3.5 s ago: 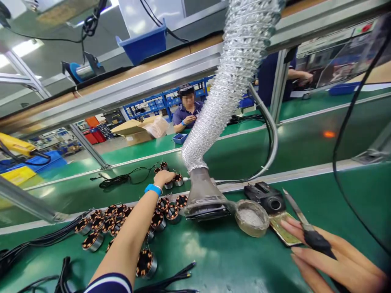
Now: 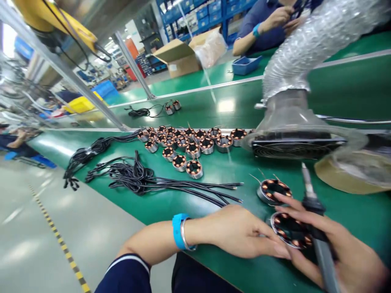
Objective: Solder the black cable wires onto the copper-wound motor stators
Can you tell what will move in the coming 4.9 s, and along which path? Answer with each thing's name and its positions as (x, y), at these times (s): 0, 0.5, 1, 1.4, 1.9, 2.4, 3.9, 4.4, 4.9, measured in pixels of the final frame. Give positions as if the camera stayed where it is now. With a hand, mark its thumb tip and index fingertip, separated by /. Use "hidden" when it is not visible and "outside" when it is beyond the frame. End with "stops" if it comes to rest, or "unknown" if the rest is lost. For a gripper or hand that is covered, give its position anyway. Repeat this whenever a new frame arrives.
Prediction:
soldering iron: hidden (320, 242) (349, 255) (338, 255) (328, 250) (301, 253) (285, 240) (299, 246) (312, 248)
copper-wound motor stator: hidden (293, 230) (300, 236) (304, 233) (310, 230) (318, 226) stops
black cable: (144, 181) (142, 183) (125, 184) (157, 193) (172, 182) (171, 181) (177, 184) (176, 185) (180, 184)
left hand: (289, 258)/(288, 258) (204, 187)/(205, 187) (186, 183)/(182, 184) (235, 206)/(238, 208) (268, 213)/(259, 228) (259, 202)/(251, 214) (264, 227)/(265, 233) (266, 218)/(252, 224) (281, 213)/(261, 219)

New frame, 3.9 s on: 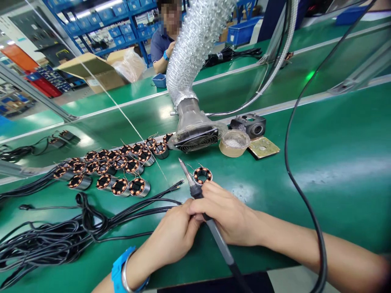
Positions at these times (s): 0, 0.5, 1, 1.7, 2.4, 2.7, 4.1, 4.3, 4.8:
soldering iron: (209, 220) (217, 218) (221, 216) (283, 200) (277, 199) (275, 199) (276, 226) stops
black cable: (95, 232) (91, 235) (90, 234) (97, 229) (99, 224) stops
left hand: (201, 214)/(205, 219) (199, 207)/(194, 218) (203, 198)/(196, 210) (194, 188)/(197, 197) stops
right hand: (201, 211)/(193, 214) (210, 211)/(196, 211) (209, 205)/(197, 204) (248, 193)/(241, 185) (243, 193)/(237, 186) (243, 193)/(237, 186) (244, 210)/(234, 197) (243, 210)/(235, 196) (240, 214)/(229, 203)

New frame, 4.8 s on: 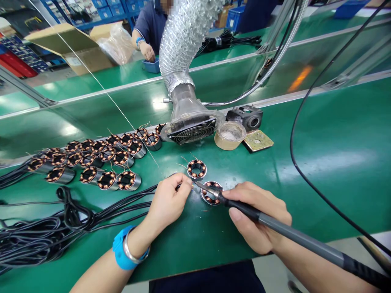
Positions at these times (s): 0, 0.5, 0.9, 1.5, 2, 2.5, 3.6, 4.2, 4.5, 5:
soldering iron: (269, 221) (268, 220) (266, 220) (271, 220) (270, 220) (274, 220) (230, 199) (227, 198) (236, 200) (279, 201)
black cable: (78, 225) (79, 224) (79, 224) (79, 224) (79, 223) (79, 224) (78, 226) (86, 222) (84, 222) (83, 224)
right hand: (234, 209)/(225, 198) (238, 208)/(226, 196) (236, 209)/(225, 198) (239, 209)/(230, 196) (238, 208)/(230, 193) (240, 206)/(233, 191) (207, 197)/(201, 186) (208, 187)/(200, 179) (214, 188)/(206, 184) (246, 194)/(237, 187)

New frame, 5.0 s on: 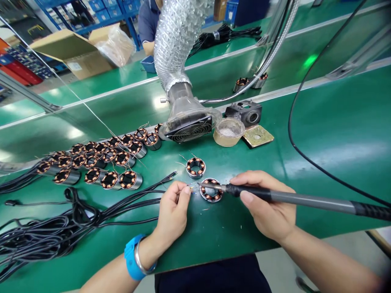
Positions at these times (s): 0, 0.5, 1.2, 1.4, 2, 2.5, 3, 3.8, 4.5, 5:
soldering iron: (275, 196) (269, 199) (273, 228) (274, 228) (273, 226) (227, 200) (220, 212) (222, 201) (237, 207) (279, 214)
black cable: (87, 221) (87, 220) (87, 220) (87, 220) (87, 220) (85, 222) (82, 226) (84, 221) stops
left hand: (190, 186)/(189, 195) (189, 187)/(191, 196) (190, 187)/(192, 196) (190, 188)/(191, 197) (190, 188)/(191, 197) (187, 186)/(188, 201) (190, 189)/(188, 202) (193, 187)/(189, 199) (193, 189)/(191, 201) (192, 191)/(190, 203)
right hand: (242, 190)/(234, 184) (236, 193)/(229, 187) (240, 217)/(229, 206) (241, 217)/(230, 206) (240, 215)/(229, 203) (205, 188)/(194, 186) (205, 197)/(192, 195) (206, 189)/(198, 186) (217, 191)/(205, 186) (247, 208)/(238, 199)

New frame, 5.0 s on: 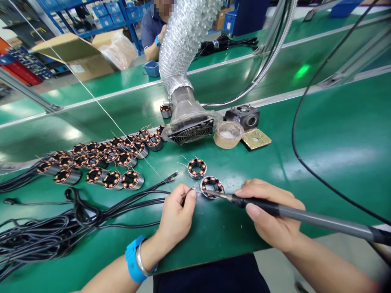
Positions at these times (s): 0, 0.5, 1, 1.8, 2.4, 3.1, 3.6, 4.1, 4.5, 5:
soldering iron: (278, 210) (274, 212) (277, 232) (281, 212) (284, 212) (258, 189) (223, 198) (223, 197) (218, 193) (220, 194)
copper-wound motor stator: (211, 188) (211, 188) (211, 188) (211, 188) (211, 188) (211, 188) (207, 188) (204, 186) (204, 189) (203, 194)
black cable: (90, 221) (90, 221) (89, 221) (89, 221) (88, 220) (88, 221) (88, 222) (91, 220) (88, 225) (87, 230)
left hand: (194, 191)/(191, 202) (194, 191)/(192, 202) (195, 192)/(192, 203) (195, 191)/(192, 203) (193, 191)/(194, 201) (190, 189)/(190, 192) (193, 191)/(193, 197) (197, 190)/(202, 195) (191, 192)/(195, 198) (192, 194)/(200, 201)
right hand: (247, 205)/(240, 196) (242, 207)/(232, 200) (245, 221)/(231, 212) (252, 196)/(253, 181) (254, 194)/(252, 179) (233, 175)/(228, 173) (209, 189)/(204, 194) (206, 191)/(201, 191) (201, 188)/(194, 186) (201, 194)/(192, 186)

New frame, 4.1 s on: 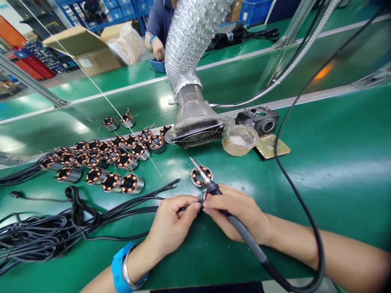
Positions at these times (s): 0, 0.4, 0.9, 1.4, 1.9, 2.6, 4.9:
soldering iron: (231, 218) (225, 212) (227, 213) (221, 221) (255, 244) (238, 213) hidden
copper-wound motor stator: (209, 199) (208, 203) (207, 207) (206, 212) (220, 249) stops
copper-wound motor stator: (202, 177) (202, 177) (202, 177) (202, 177) (202, 177) (211, 204) hidden
black cable: (86, 226) (82, 232) (81, 236) (78, 234) (81, 231) (81, 231) (38, 274)
left hand: (200, 203)/(205, 209) (193, 205)/(198, 211) (194, 208)/(203, 215) (198, 234)/(211, 225) (181, 181)/(184, 174) (197, 202)/(190, 210) outside/(11, 260)
right hand: (211, 207)/(205, 208) (205, 203)/(197, 201) (205, 208)/(194, 200) (208, 206)/(197, 209) (229, 236)/(222, 225) (217, 219)/(215, 198) unknown

